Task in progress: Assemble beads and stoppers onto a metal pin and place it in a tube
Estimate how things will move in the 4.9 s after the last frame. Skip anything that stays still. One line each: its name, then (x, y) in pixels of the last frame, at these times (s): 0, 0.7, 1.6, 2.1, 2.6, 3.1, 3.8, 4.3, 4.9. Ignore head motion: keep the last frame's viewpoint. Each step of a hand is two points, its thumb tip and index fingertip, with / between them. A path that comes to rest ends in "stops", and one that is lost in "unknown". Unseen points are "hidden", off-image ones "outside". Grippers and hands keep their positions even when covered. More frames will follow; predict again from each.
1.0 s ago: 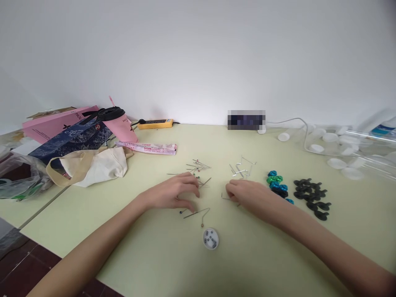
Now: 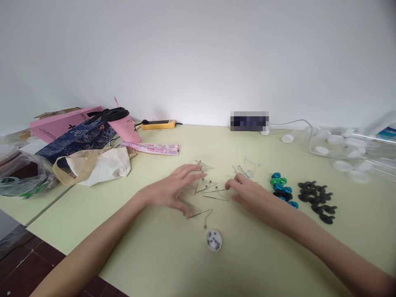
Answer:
clear plastic tube: hidden hidden hidden hidden hidden (314, 118) (211, 158) stops
white tube cap: (342, 166) (342, 166) (342, 166) (342, 166) (342, 166) (342, 166) (342, 166) (310, 159) (281, 153)
bunch of bent metal pins: (203, 181) (203, 187) (201, 186) (189, 177) (189, 177) (186, 177) (186, 181) (183, 179) (180, 178)
left hand: (194, 214)/(206, 176) (203, 172)/(207, 160) (209, 203)/(214, 176) (203, 187)/(209, 175) (201, 182)/(207, 175) (201, 184)/(205, 179) (201, 185)/(201, 181) (211, 198)/(206, 182) (203, 194)/(207, 185)
right hand: (241, 195)/(231, 195) (223, 204)/(218, 193) (223, 190)/(211, 184) (309, 151)/(310, 150) unknown

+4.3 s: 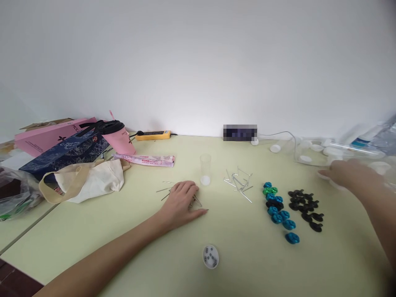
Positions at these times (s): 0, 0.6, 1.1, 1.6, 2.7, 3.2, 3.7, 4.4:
white tube cap: (294, 169) (270, 163) (220, 196) stops
small white dish of stoppers: (210, 257) (210, 257) (210, 257) (210, 258) (218, 251) stops
shiny blue bead piece: hidden hidden hidden hidden (273, 217) (256, 217) (242, 217) hidden
silver hex key: hidden (246, 197) (245, 196) (247, 187) (231, 233) (244, 232) (255, 231) (243, 236)
left hand: (206, 211)/(201, 193) (199, 206)/(202, 197) (203, 214)/(205, 208) (212, 295)/(211, 250) (199, 206)/(197, 206) (197, 211)/(196, 214) (204, 206)/(204, 210) (213, 212)/(207, 207)

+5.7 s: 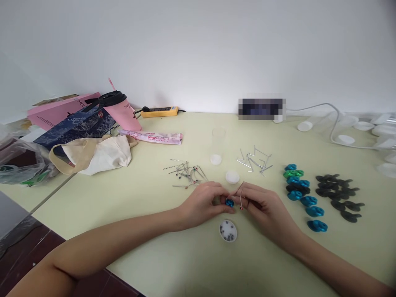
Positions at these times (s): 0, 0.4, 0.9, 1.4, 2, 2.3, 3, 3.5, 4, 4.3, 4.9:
small white dish of stoppers: (228, 231) (228, 231) (228, 231) (232, 236) (236, 234) (235, 234) (236, 234) (239, 235) stops
shiny blue bead piece: (230, 203) (229, 199) (231, 197) (231, 197) (231, 197) (231, 197) (231, 197) (231, 197) (231, 198) (235, 199) (238, 203)
bent metal pin with red tip: (239, 193) (237, 202) (240, 198) (240, 198) (240, 198) (240, 198) (240, 198) (240, 198) (240, 199) (227, 182) (236, 178)
silver hex key: hidden hidden (252, 223) (249, 233) (242, 233) (241, 235) (242, 236) (251, 228) (266, 207) (260, 204) (251, 206)
left hand: (237, 212)/(233, 207) (233, 207)/(231, 203) (221, 199)/(222, 196) (239, 258)/(236, 230) (239, 248)/(239, 230) (240, 247)/(239, 231) (242, 251)/(239, 230) (247, 264)/(243, 231) (237, 207)/(235, 197) (236, 202)/(239, 199) (243, 209)/(238, 205)
right hand: (239, 196)/(237, 209) (240, 201)/(228, 202) (255, 214)/(247, 215) (256, 227)/(261, 238) (262, 237)/(249, 241) (259, 239)/(244, 240) (257, 235)/(248, 243) (256, 221)/(260, 232) (268, 204)/(270, 212) (269, 206)/(271, 213) (260, 210)/(261, 218)

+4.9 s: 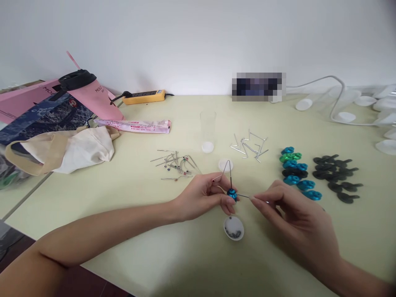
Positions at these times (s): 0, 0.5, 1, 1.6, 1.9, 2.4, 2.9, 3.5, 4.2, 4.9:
shiny blue bead piece: (232, 194) (232, 196) (230, 199) (226, 198) (222, 187) (225, 190) (227, 192) (228, 170) (229, 179) (229, 185)
bent metal pin with red tip: (229, 167) (230, 171) (232, 188) (238, 203) (226, 187) (237, 183) (232, 171) (231, 155) (233, 161) (233, 160)
silver hex key: (246, 196) (245, 197) (242, 203) (243, 205) (238, 191) (239, 194) (241, 197) (238, 175) (240, 178) (240, 181)
left hand: (237, 201)/(232, 196) (239, 207)/(234, 198) (241, 210)/(236, 203) (235, 203)/(238, 203) (235, 194)/(232, 193) (236, 197)/(235, 194) (235, 199)/(236, 196) (237, 174)/(235, 172) (239, 186)/(230, 181) (237, 182)/(234, 181)
right hand: (255, 200)/(257, 208) (254, 201)/(255, 210) (251, 208)/(249, 214) (245, 204)/(243, 210) (254, 206)/(242, 192) (260, 204)/(244, 198) (276, 216)/(250, 202) (258, 187)/(239, 178) (264, 182)/(246, 180) (257, 192)/(243, 189)

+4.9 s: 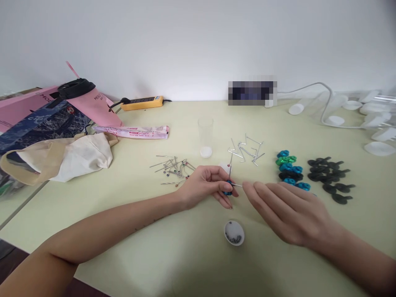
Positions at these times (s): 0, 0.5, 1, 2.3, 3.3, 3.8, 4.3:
shiny blue bead piece: (228, 189) (228, 184) (226, 187) (226, 181) (222, 176) (222, 175) (224, 181)
left hand: (236, 186)/(232, 185) (236, 190)/(230, 185) (234, 182)/(233, 183) (233, 186)/(231, 182) (233, 180)/(229, 180) (233, 179)/(228, 179) (236, 185)/(231, 184)
right hand: (255, 196)/(241, 194) (259, 189)/(245, 189) (258, 196)/(241, 193) (258, 197)/(242, 187) (259, 186)/(247, 186) (246, 185)/(241, 181) (252, 184)/(240, 182)

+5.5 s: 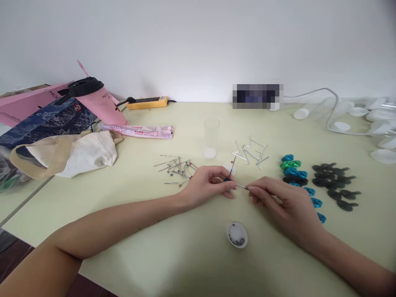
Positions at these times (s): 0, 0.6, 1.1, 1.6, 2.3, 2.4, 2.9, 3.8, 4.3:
left hand: (238, 184)/(233, 183) (239, 185)/(233, 185) (237, 181)/(232, 182) (238, 182)/(233, 183) (238, 180)/(234, 182) (238, 180)/(234, 181) (238, 183)/(234, 182) (238, 183)/(234, 182) (240, 194)/(236, 184)
right hand: (254, 188)/(249, 194) (256, 190)/(246, 190) (253, 187)/(246, 189) (259, 189)/(247, 187) (259, 192)/(245, 183) (260, 191)/(245, 185) (251, 192)/(242, 179) (263, 194)/(246, 187) (263, 191)/(247, 188)

